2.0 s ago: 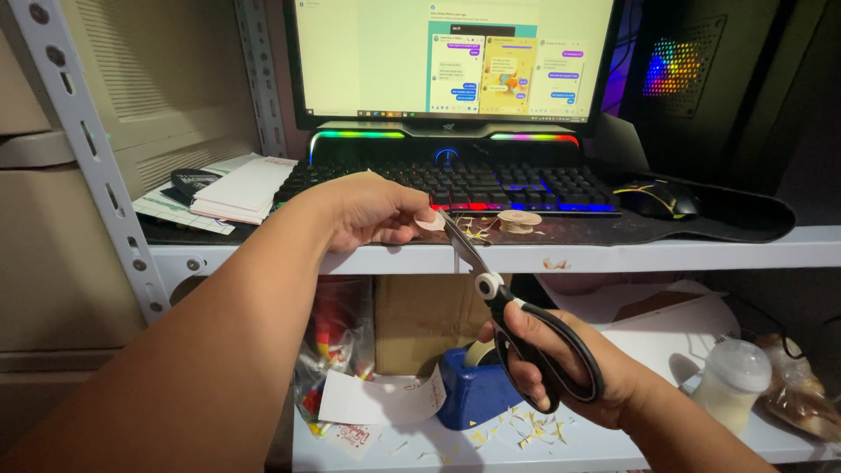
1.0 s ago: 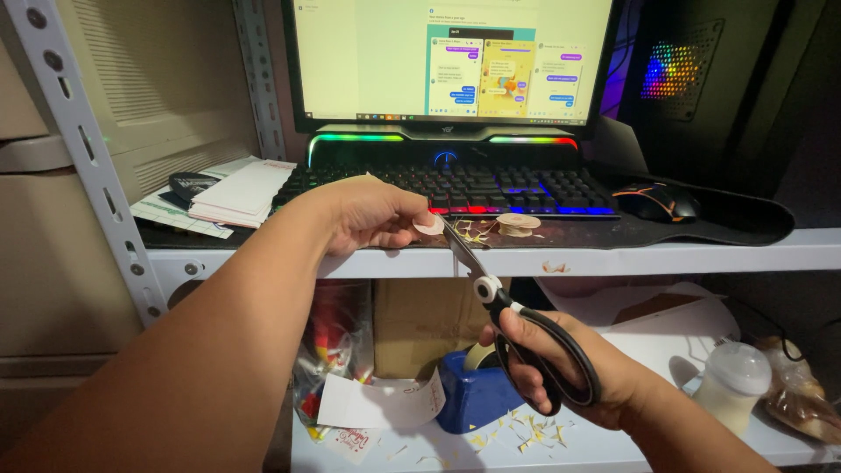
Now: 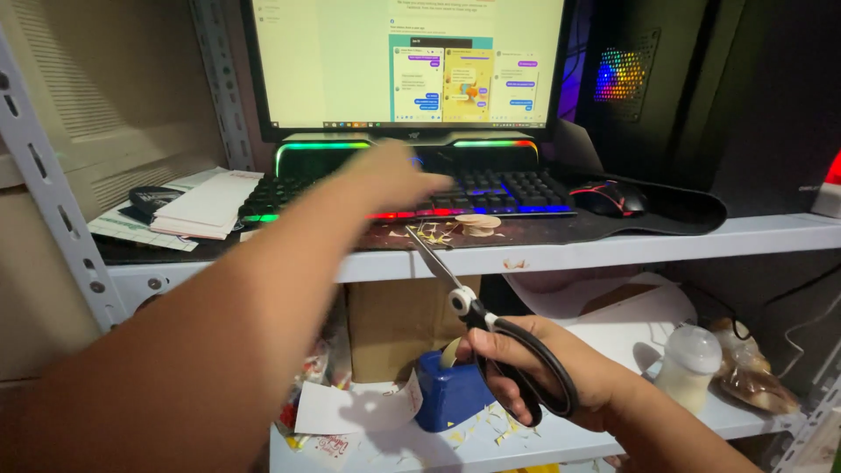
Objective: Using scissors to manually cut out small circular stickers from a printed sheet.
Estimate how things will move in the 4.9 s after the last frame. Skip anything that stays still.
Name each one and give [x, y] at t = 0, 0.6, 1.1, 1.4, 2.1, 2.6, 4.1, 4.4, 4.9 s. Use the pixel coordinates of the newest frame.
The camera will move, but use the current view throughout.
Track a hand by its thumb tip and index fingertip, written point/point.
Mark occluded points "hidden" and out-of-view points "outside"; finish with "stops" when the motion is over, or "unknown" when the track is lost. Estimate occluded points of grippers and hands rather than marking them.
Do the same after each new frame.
black and white scissors: [472, 313] [434, 286] [437, 285] [437, 286] [438, 287] [437, 272] [425, 273] stops
small pink-white paper sticker: hidden [271, 232] [266, 236] [270, 235] [253, 226] [379, 193] [401, 218] stops
left hand: [452, 185]/[407, 193] [276, 229]/[242, 233] [280, 239]/[235, 241] [278, 240]/[239, 246] [265, 228]/[248, 230] [370, 191]/[376, 174] [403, 215]/[392, 206] [406, 220]/[390, 210] [406, 221]/[390, 211]
right hand: [471, 332]/[458, 363] [430, 292]/[444, 339] [433, 295]/[449, 342] [432, 296]/[446, 336] [430, 304]/[450, 341] [420, 304]/[447, 332] [418, 271]/[402, 314] stops

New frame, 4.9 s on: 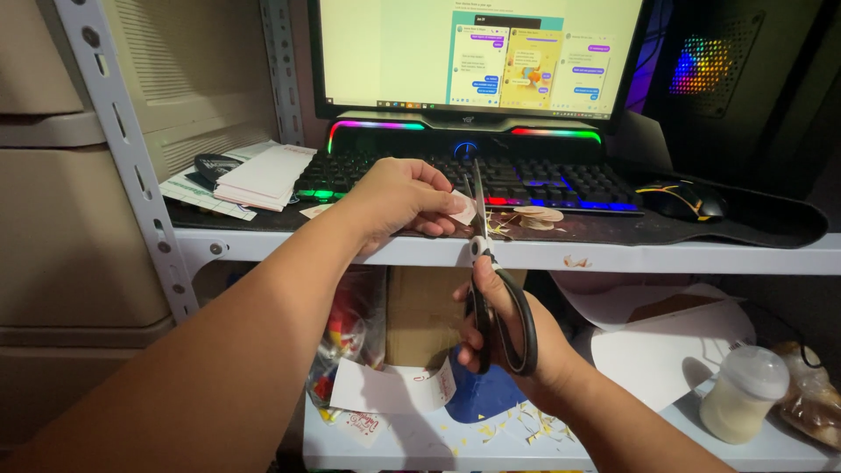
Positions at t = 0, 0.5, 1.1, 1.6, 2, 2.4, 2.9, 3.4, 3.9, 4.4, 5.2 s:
black and white scissors: [482, 259] [483, 259] [485, 258] [486, 259] [487, 260] [487, 263] [489, 266] [490, 271] [491, 267] [492, 268] [497, 274]
left hand: [465, 206]/[449, 194] [469, 207]/[449, 198] [463, 203]/[446, 191] [461, 198]/[442, 188] [460, 196]/[440, 187] [456, 195]/[437, 181] [454, 194]/[437, 181] [453, 184]/[435, 173] [459, 198]/[443, 177] [454, 198]/[438, 177] [447, 194]/[432, 173]
right hand: [484, 254]/[457, 302] [481, 256]/[458, 304] [484, 253]/[463, 304] [488, 254]/[466, 305] [490, 256]/[467, 307] [492, 258]/[471, 309] [493, 265]/[474, 314] [492, 275]/[477, 324] [494, 270]/[476, 318] [494, 271]/[479, 319] [496, 281]/[483, 331]

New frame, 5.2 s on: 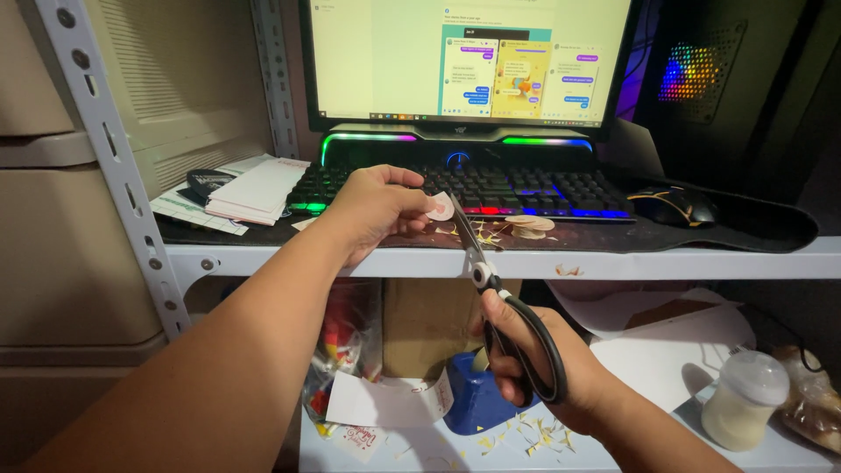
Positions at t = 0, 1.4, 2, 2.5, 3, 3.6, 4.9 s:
left hand: [437, 205]/[422, 184] [437, 205]/[426, 188] [449, 211]/[434, 191] [445, 208]/[429, 189] [447, 210]/[436, 198] stops
right hand: [486, 292]/[475, 342] [492, 293]/[479, 342] [489, 296]/[481, 344] [490, 296]/[480, 343] [493, 294]/[487, 344] [497, 294]/[494, 348] [494, 292]/[482, 341]

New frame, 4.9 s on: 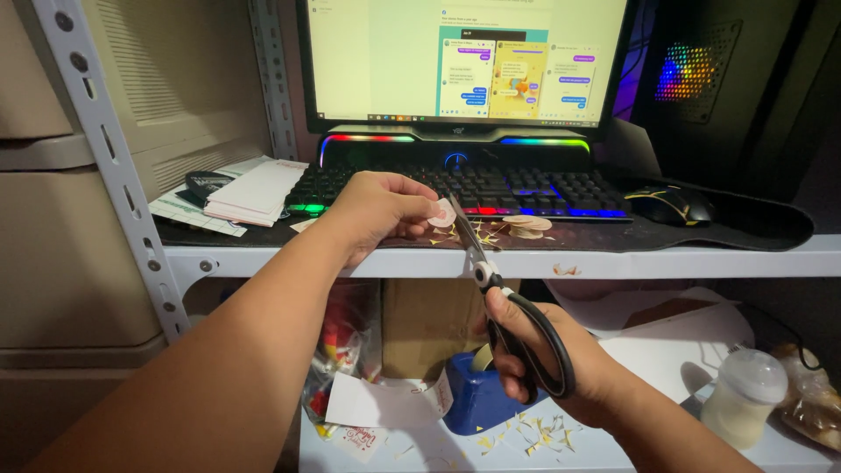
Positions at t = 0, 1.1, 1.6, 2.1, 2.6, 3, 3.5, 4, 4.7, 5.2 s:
small pink-white paper sticker: [442, 213] [440, 208] [441, 211] [441, 213] [440, 214] [440, 216] [438, 216] [429, 182] hidden hidden
left hand: [445, 212]/[437, 203] [441, 206]/[433, 198] [444, 209]/[437, 202] [443, 208]/[439, 202] [443, 209]/[440, 200] [439, 207]/[438, 203] [439, 206]/[432, 200] [425, 176]/[421, 169] [498, 208]/[510, 226] [563, 235]/[527, 208]
right hand: [491, 291]/[480, 341] [495, 291]/[484, 345] [492, 290]/[481, 341] [498, 289]/[485, 343] [496, 291]/[482, 345] [499, 287]/[480, 343] [498, 291]/[493, 344] [484, 299]/[511, 345] [482, 302]/[511, 347] [481, 306]/[500, 336]

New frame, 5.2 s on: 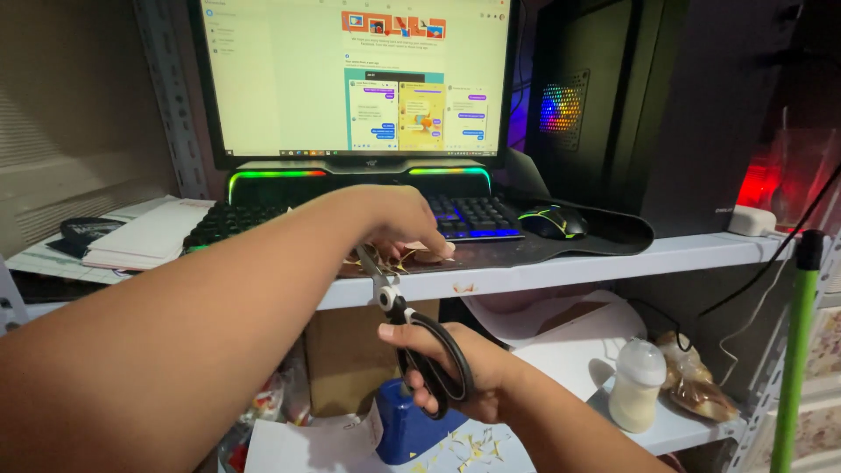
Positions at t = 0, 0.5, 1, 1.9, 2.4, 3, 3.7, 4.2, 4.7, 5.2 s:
black and white scissors: [394, 310] [393, 310] [392, 310] [390, 313] [397, 316] [388, 305] [383, 304] stops
small pink-white paper sticker: hidden hidden hidden [225, 265] [210, 252] [354, 241] [359, 253] stops
left hand: [451, 255]/[417, 234] [455, 261]/[453, 258] [441, 262]/[448, 263] [220, 274]/[189, 268] [209, 258]/[206, 248] [353, 239]/[344, 230] [362, 259]/[360, 249] stops
right hand: [377, 329]/[399, 356] [374, 330]/[404, 362] [375, 332]/[402, 360] [373, 341]/[403, 371] [374, 342]/[417, 374] [373, 320]/[375, 377] [371, 314]/[377, 360] [367, 305]/[372, 363] [372, 305]/[377, 364] [374, 304]/[382, 361]

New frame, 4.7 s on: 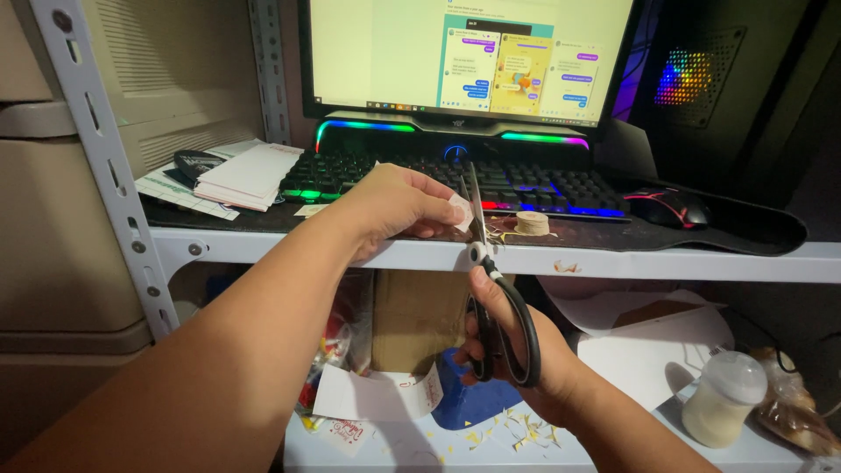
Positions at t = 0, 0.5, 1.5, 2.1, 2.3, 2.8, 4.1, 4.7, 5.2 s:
small pink-white paper sticker: [460, 213] [459, 212] [455, 208] [453, 206] [452, 206] [449, 203] [446, 194] [445, 191] [441, 197]
left hand: [465, 220]/[462, 208] [462, 218]/[458, 204] [458, 209]/[451, 194] [452, 204]/[444, 190] [450, 204]/[443, 189] [449, 197]/[436, 185] [446, 198]/[434, 186] [437, 192]/[434, 186] [432, 191]/[437, 184]
right hand: [475, 269]/[470, 331] [476, 269]/[477, 329] [481, 268]/[484, 327] [481, 269]/[488, 331] [482, 270]/[488, 335] [481, 273]/[495, 339] [483, 279]/[499, 342] [481, 282]/[504, 343] [492, 278]/[505, 342]

